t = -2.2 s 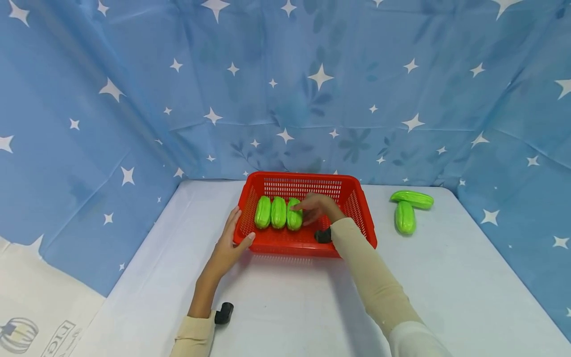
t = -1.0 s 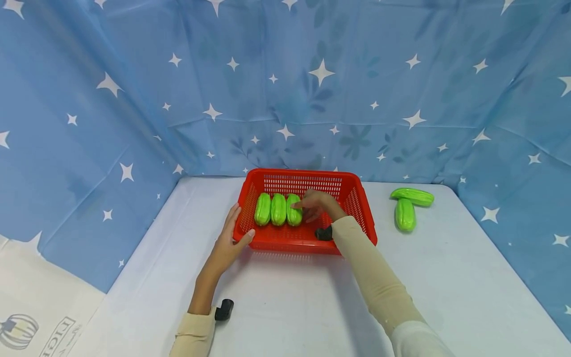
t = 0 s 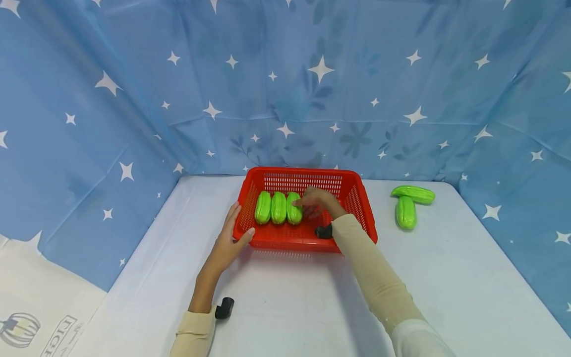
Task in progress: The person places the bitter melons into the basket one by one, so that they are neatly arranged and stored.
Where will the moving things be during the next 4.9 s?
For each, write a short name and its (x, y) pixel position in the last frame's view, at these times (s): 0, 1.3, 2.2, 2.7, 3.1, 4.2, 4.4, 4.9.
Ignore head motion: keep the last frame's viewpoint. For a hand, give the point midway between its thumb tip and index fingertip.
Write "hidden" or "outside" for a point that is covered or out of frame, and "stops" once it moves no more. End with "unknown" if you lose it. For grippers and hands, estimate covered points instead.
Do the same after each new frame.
green bitter melon: (406, 212) (406, 212) (406, 212) (406, 211) (406, 211) (403, 211) (402, 208) (400, 200)
right hand: (301, 206) (343, 171) (423, 208) (413, 217) (415, 219) (414, 220) (413, 217) (409, 207)

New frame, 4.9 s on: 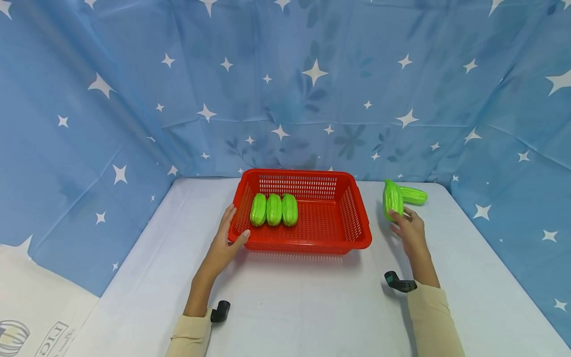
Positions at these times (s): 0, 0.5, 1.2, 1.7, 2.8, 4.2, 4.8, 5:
green bitter melon: (393, 200) (394, 189) (372, 174) (343, 177) (311, 187) (307, 209) stops
right hand: (402, 208) (402, 195) (380, 180) (351, 180) (317, 189) (311, 214) stops

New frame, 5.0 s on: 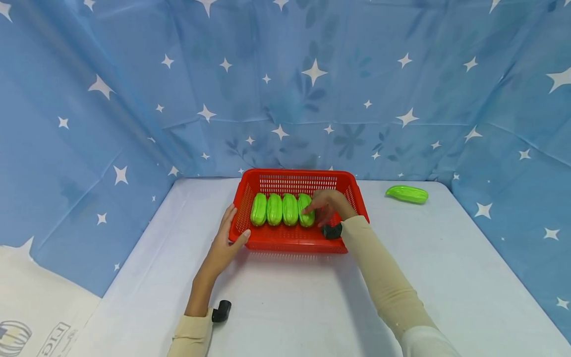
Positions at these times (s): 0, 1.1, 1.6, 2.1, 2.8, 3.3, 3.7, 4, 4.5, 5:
right hand: (310, 212) (313, 208) (320, 201) (335, 176) (409, 186) (419, 196) (415, 197) (415, 197) (419, 198) (418, 202)

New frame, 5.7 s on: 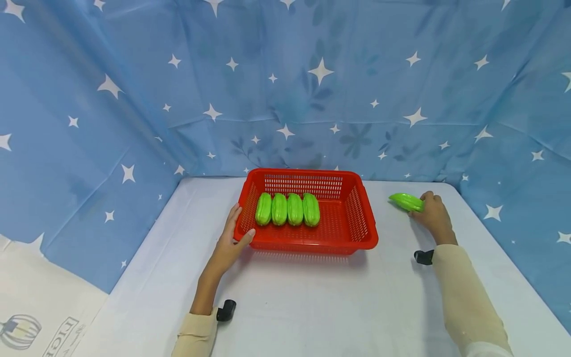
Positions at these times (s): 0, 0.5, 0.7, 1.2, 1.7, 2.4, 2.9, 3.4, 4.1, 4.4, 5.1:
green bitter melon: (409, 202) (411, 191) (409, 188) (404, 180) (391, 168) (356, 176) (338, 193) (333, 202) (328, 210) stops
right hand: (424, 208) (423, 195) (421, 192) (414, 181) (402, 165) (364, 172) (342, 190) (334, 201) (331, 207) stops

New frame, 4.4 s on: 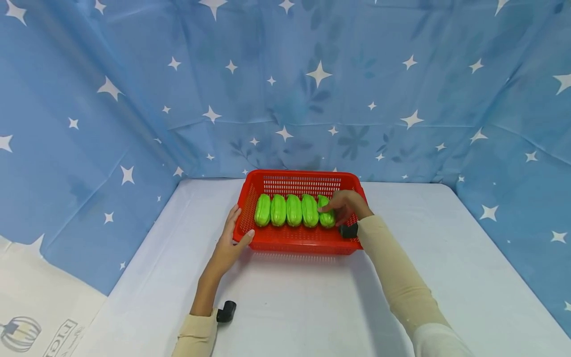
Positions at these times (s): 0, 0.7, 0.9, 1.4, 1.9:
right hand: (328, 210) (330, 209) (330, 209) (331, 207) (334, 199)

